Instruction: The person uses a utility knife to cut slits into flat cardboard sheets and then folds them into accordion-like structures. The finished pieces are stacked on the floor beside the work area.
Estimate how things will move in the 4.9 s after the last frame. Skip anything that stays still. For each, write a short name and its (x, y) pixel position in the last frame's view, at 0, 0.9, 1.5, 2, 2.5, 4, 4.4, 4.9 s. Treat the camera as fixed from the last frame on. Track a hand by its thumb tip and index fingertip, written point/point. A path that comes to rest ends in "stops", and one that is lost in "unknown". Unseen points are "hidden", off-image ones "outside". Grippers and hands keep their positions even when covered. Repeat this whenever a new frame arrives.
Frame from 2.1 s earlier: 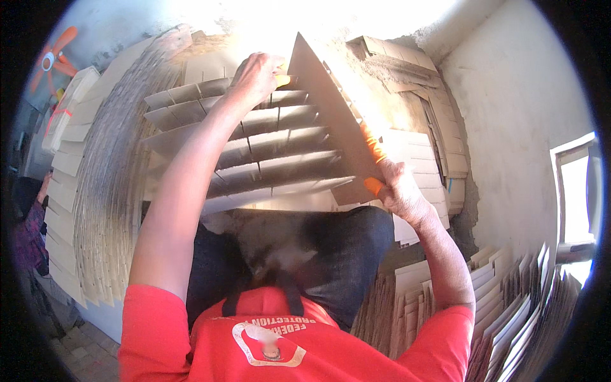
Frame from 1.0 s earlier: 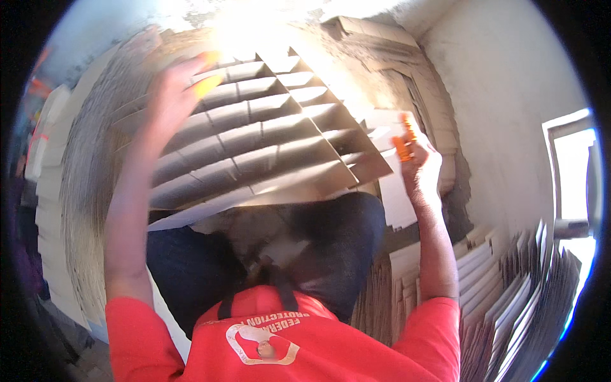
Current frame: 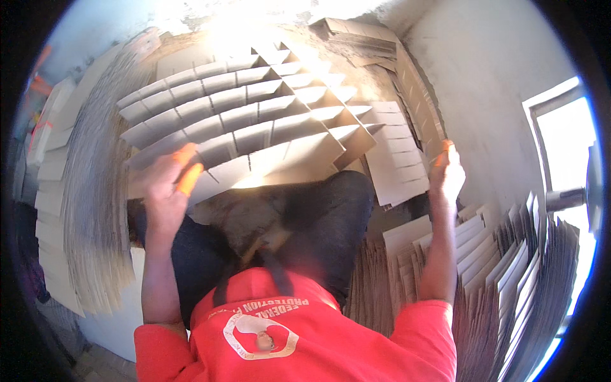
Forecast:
cardboard divider grid: (243, 119) (224, 123) (223, 126) (225, 126) (227, 127) (242, 118) (214, 131) (212, 131)
short slotted cardboard sheet: (420, 105) (278, 68) (268, 82) (262, 89) (259, 88) (267, 107) stops
short slotted cardboard sheet: (393, 153) (393, 153) (393, 153) (393, 153) (393, 153) (438, 69) (232, 80) (212, 92)
left hand: (198, 169)/(193, 148) (255, 161)/(257, 152) (259, 159)/(264, 150) (260, 155)/(264, 149) (257, 149)/(255, 143) (217, 193)/(207, 167) (223, 180)/(221, 181) (225, 176)/(230, 168)
right hand: (440, 156)/(441, 141) (365, 100)/(362, 49) (345, 112)/(334, 68) (322, 132)/(306, 80) (316, 126)/(287, 84) (445, 126)/(464, 102) (351, 102)/(349, 36) (320, 103)/(310, 45)

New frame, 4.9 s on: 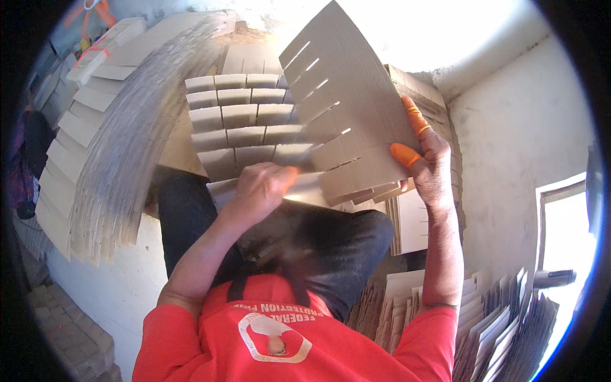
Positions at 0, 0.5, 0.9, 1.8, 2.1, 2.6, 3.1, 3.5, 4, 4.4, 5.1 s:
cardboard divider grid: (277, 134) (280, 135) (281, 133) (284, 132) (289, 130) (292, 136) (297, 128) (292, 126) (288, 127) (284, 127) (261, 127)
short slotted cardboard sheet: (348, 110) (347, 107) (340, 104) (309, 117) (301, 108) (310, 116) (307, 132) stops
short slotted cardboard sheet: (412, 220) (412, 220) (412, 220) (412, 220) (412, 220) (412, 220) (412, 220) (412, 220) (421, 209) (417, 215) (365, 94)
left hand: (285, 179)/(293, 174) (288, 175)/(291, 171) (289, 179)/(293, 175) (291, 174)/(289, 174) (287, 170)/(293, 165) (288, 173)/(288, 167) (294, 178)/(297, 156) (280, 180)/(281, 155) (268, 173)/(270, 153) (266, 176)/(264, 154) (262, 180)/(259, 163)
right hand: (399, 150)/(407, 101) (393, 148)/(400, 99) (393, 154)/(401, 105) (346, 159)/(339, 112) (332, 161)/(329, 101) (343, 165)/(336, 107) (385, 181)/(395, 162) (393, 242)/(408, 219) (398, 228)/(404, 212) (416, 226)/(424, 217) (457, 159)/(463, 127)

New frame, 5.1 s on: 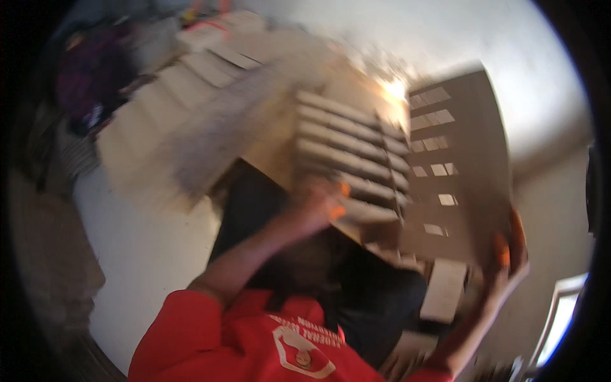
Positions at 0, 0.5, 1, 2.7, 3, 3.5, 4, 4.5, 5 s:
cardboard divider grid: (358, 162) (354, 166) (356, 165) (402, 188) (399, 192) (376, 176) (332, 152) (326, 149) (391, 180)
short slotted cardboard sheet: (458, 167) (415, 170) (413, 167) (380, 178) (380, 178) (380, 178) hidden hidden hidden
short slotted cardboard sheet: (444, 289) (444, 289) (444, 289) (455, 282) (460, 277) (486, 214) (386, 154) (368, 144) (348, 143)
left hand: (344, 208)/(347, 192) (344, 199)/(347, 194) (343, 197)/(343, 198) (335, 189)/(340, 181) (334, 189)/(340, 179) (313, 190)/(316, 160) (320, 190)/(323, 183) (324, 190)/(325, 184) (332, 189)/(332, 182)
right hand: (505, 239)/(517, 214) (462, 191)/(472, 160) (440, 197)/(464, 157) (424, 297)/(438, 279) (434, 296)/(453, 277) (509, 241)/(533, 215) (427, 173)/(440, 128) (407, 163)/(416, 132) (372, 174)/(377, 135)

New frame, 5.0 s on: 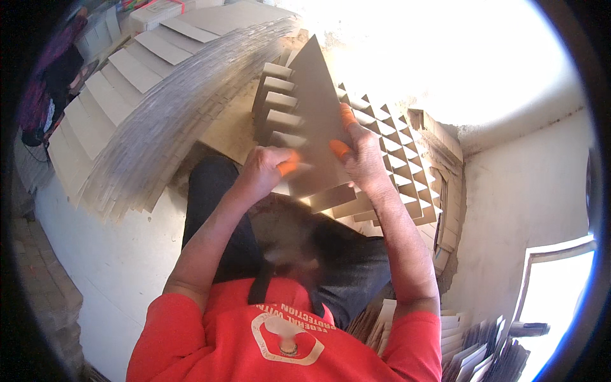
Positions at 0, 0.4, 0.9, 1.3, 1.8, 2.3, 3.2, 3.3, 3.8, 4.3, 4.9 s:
cardboard divider grid: (353, 153) (351, 147) (346, 142) (344, 141) (338, 146) (354, 162) outside (132, 25) (177, 36) (184, 23) (184, 23)
short slotted cardboard sheet: (317, 119) (309, 109) (302, 108) (295, 127) hidden hidden hidden hidden hidden hidden hidden
short slotted cardboard sheet: (422, 242) (422, 242) (422, 242) (422, 242) (422, 242) (422, 242) (423, 237) (422, 238) (424, 235) (450, 211) (383, 149)
left hand: (295, 166)/(294, 159) (296, 164)/(294, 158) (292, 161)/(290, 156) (285, 161)/(288, 155) (304, 154)/(337, 124) (329, 134)/(340, 119) outside (147, 31)/(159, 12) (169, 76)/(168, 59) (273, 153)/(272, 139) (341, 127)/(343, 132)
right hand: (336, 149)/(339, 109) (324, 155)/(326, 135) (314, 163)/(314, 134) (303, 172)/(305, 162) (360, 162)/(365, 151) (373, 206)/(391, 182) (394, 267)/(407, 250) (395, 267)/(407, 250) (405, 262)/(413, 252) (435, 255)/(443, 249) (388, 173)/(388, 170)

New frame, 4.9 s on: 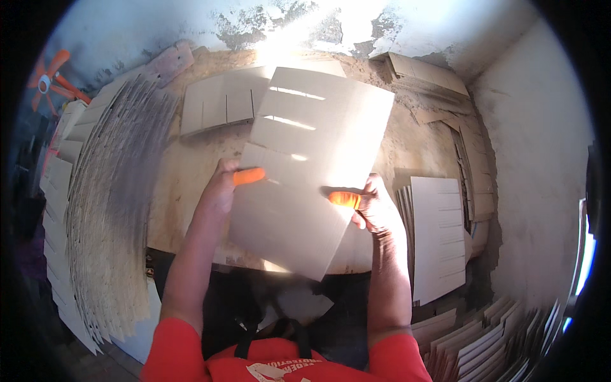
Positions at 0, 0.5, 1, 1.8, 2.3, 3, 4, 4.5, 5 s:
short slotted cardboard sheet: (313, 172) (393, 145) (390, 145) (412, 132) (410, 134) (405, 142) (404, 140) (410, 133) (406, 131)
long slotted cardboard strip: (248, 94) (248, 94) (268, 98) (255, 109) (264, 133) (287, 180) stops
long slotted cardboard strip: hidden hidden hidden hidden (277, 76) (277, 76) (270, 93) (270, 105) (272, 164)
left hand: (250, 165)/(259, 165) (313, 111)/(313, 86) (315, 99)/(307, 106) (312, 122)/(311, 118) (321, 176)/(321, 165) (323, 120)/(322, 95) (309, 90)/(311, 82) (320, 123)/(328, 110) (326, 178)/(335, 160)
right hand: (346, 193)/(345, 187) (403, 175)/(402, 182) (398, 173)/(401, 189) (409, 168)/(407, 171) (406, 163)/(406, 173) (403, 190)/(397, 177) (398, 185)/(392, 173) (392, 172)/(392, 171) (398, 187)/(387, 176)

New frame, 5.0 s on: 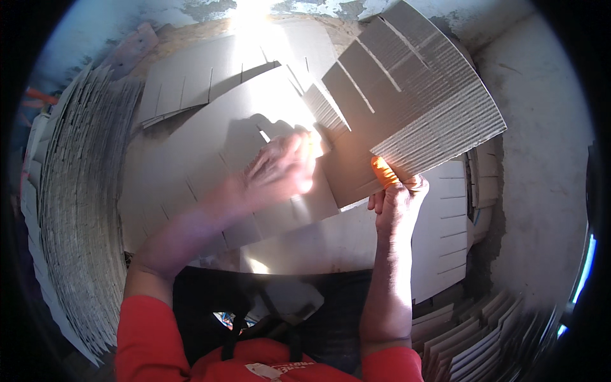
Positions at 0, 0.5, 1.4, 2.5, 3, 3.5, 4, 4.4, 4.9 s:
short slotted cardboard sheet: (401, 107) (401, 108) (415, 112) (420, 100) (408, 89) (410, 104) (416, 109) (420, 104) (417, 101)
long slotted cardboard strip: (224, 158) (226, 136) (248, 176) (255, 163) (233, 174) (260, 192) stops
long slotted cardboard strip: (220, 67) (220, 67) (220, 67) (220, 67) (220, 67) (220, 67) (214, 73) (232, 68) (217, 81)
left hand: (299, 166)/(309, 144) (289, 160)/(304, 134) (341, 219)/(340, 184) (297, 82)/(311, 67) (306, 86)/(299, 82) (313, 80)/(313, 73) (288, 89)/(290, 81) (296, 76)/(295, 62) (279, 80)/(282, 76)
right hand: (390, 178)/(376, 164) (392, 167)/(385, 167) (388, 166)/(385, 169) (400, 174)/(389, 181) (394, 166)/(396, 178) (397, 167)/(397, 165) (396, 183)/(391, 193) (395, 192)/(386, 191) (377, 176)/(380, 178)

